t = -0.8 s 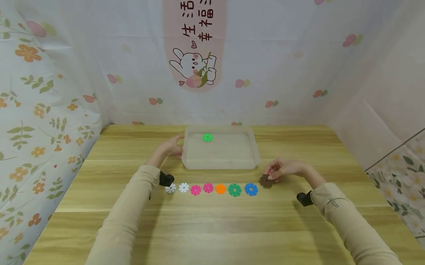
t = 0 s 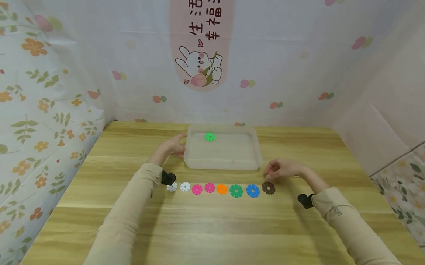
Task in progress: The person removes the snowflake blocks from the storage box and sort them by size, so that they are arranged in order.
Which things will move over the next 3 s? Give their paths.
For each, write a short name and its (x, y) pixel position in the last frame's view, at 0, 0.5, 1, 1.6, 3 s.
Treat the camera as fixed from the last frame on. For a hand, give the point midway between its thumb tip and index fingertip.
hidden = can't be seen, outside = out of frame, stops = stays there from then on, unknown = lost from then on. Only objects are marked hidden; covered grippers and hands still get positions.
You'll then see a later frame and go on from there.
right hand: (269, 177) (244, 152) (222, 141) (211, 141) unknown

